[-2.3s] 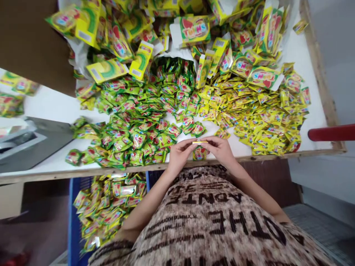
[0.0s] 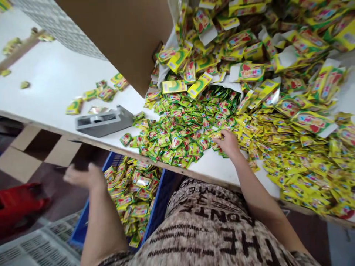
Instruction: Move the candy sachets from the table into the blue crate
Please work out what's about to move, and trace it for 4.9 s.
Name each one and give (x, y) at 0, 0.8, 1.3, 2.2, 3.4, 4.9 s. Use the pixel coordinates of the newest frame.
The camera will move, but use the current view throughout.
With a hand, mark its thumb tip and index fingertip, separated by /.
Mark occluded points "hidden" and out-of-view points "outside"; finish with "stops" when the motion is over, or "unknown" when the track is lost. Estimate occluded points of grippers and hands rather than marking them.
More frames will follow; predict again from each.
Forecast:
yellow candy box: (200, 86) (213, 127) (222, 157) (221, 170) (223, 170) (123, 194)
small bunch of green and yellow sachets: (220, 137) (227, 142) (233, 146) (221, 162) hidden hidden

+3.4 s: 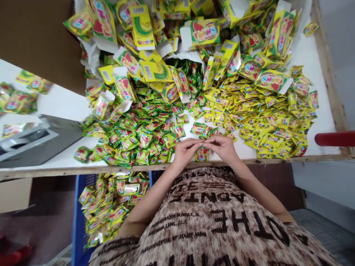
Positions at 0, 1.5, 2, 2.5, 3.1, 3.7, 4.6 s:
yellow candy box: (202, 152) (108, 210) hidden hidden hidden hidden hidden
yellow candy box: (120, 110) (120, 110) (120, 110) (120, 110) (121, 110) (98, 107) (205, 144)
small bunch of green and yellow sachets: hidden (218, 135) (216, 134) (227, 133) (219, 134) (213, 135) (209, 136)
left hand: (203, 145)/(204, 142) (116, 199)/(108, 206) unknown
right hand: (204, 144)/(205, 144) (222, 135)/(225, 135) (215, 135)/(221, 130) (225, 135)/(230, 131) (218, 135)/(222, 132) (214, 138)/(216, 132) (214, 142)/(208, 139)

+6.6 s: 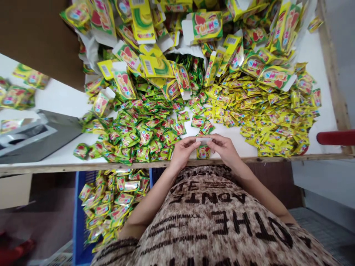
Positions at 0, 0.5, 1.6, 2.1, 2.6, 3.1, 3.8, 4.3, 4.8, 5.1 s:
yellow candy box: (203, 149) (203, 149) (185, 148) hidden hidden hidden hidden hidden hidden hidden
yellow candy box: (171, 89) (171, 89) (171, 89) (171, 89) (171, 89) (171, 89) (197, 127) (200, 137) (200, 151) (203, 153)
small bunch of green and yellow sachets: hidden hidden hidden (227, 125) (205, 129) (211, 128) (222, 116) (212, 126) hidden hidden
left hand: (201, 144)/(202, 139) (204, 143)/(204, 140) (183, 147)/(181, 138) unknown
right hand: (208, 142)/(205, 139) (205, 144)/(205, 140) (227, 127)/(223, 119) (222, 129)/(227, 123) (202, 127)/(208, 125) (208, 130)/(213, 126) (220, 119)/(223, 116) (210, 130)/(207, 128) (201, 144)/(199, 144) (207, 144)/(206, 141)

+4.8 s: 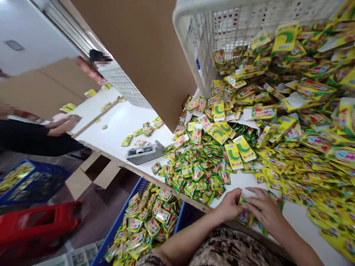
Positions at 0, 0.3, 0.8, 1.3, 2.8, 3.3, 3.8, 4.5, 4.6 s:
small bunch of green and yellow sachets: hidden hidden hidden hidden (266, 178) (265, 180) (266, 219) (264, 225) (262, 228)
left hand: (257, 213)/(247, 202) (246, 199)/(250, 205) (247, 199)/(247, 196) (251, 206)/(248, 202) unknown
right hand: (248, 203)/(245, 202) (255, 207)/(254, 202) (250, 203)/(248, 197) (255, 205)/(252, 204) (268, 182)/(264, 174) (265, 187)/(262, 176) (266, 223)/(268, 212) (264, 226)/(261, 224) (267, 230)/(260, 227)

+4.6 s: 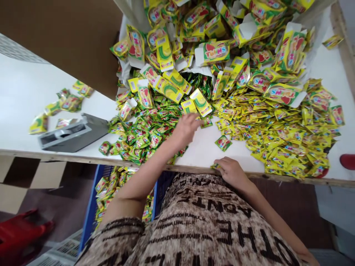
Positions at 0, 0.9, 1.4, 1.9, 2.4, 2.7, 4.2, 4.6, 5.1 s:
yellow candy box: (190, 109) (211, 156) (208, 158) (207, 158) (209, 158) (209, 159) hidden hidden hidden
yellow candy box: (201, 103) (201, 103) (201, 103) (201, 103) (201, 103) (201, 103) (201, 103) (201, 103) (214, 112)
small bunch of green and yellow sachets: (215, 166) (220, 145) (208, 150) hidden hidden hidden hidden hidden hidden
small bunch of green and yellow sachets: hidden hidden hidden hidden hidden hidden (218, 128) (207, 167) (234, 132)
left hand: (195, 131)/(204, 126) (214, 154)/(213, 150) (215, 157)/(210, 155) (206, 152)/(212, 152) (207, 151)/(208, 146) (207, 155)/(210, 151) (75, 212)/(67, 226) (175, 121)/(184, 113) (209, 124)/(214, 113)
right hand: (218, 166)/(214, 166) (219, 148)/(216, 146) (210, 152)/(210, 153) (214, 152)/(215, 153) (211, 150)/(209, 149) (211, 154)/(210, 153) (213, 130)/(217, 123) (211, 167)/(208, 168) (232, 135)/(236, 130)

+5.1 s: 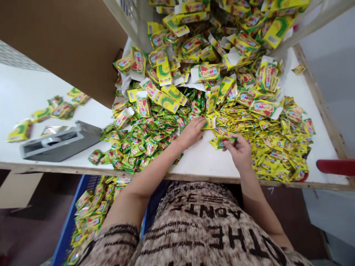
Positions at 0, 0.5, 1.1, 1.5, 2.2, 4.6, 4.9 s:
yellow candy box: (208, 123) (215, 150) (206, 162) (201, 165) (198, 165) hidden hidden
small bunch of green and yellow sachets: (226, 140) (229, 135) (211, 155) hidden hidden hidden hidden
left hand: (204, 133)/(208, 123) (219, 147)/(216, 145) (210, 163)/(206, 158) (202, 163)/(202, 161) (197, 160)/(198, 157) (100, 148)/(90, 142) (200, 112)/(194, 107)
right hand: (224, 143)/(228, 139) (232, 137)/(234, 134) (210, 155)/(209, 155) (205, 162)/(206, 160) (200, 160)/(200, 157) (210, 152)/(213, 146) (210, 153)/(213, 150)

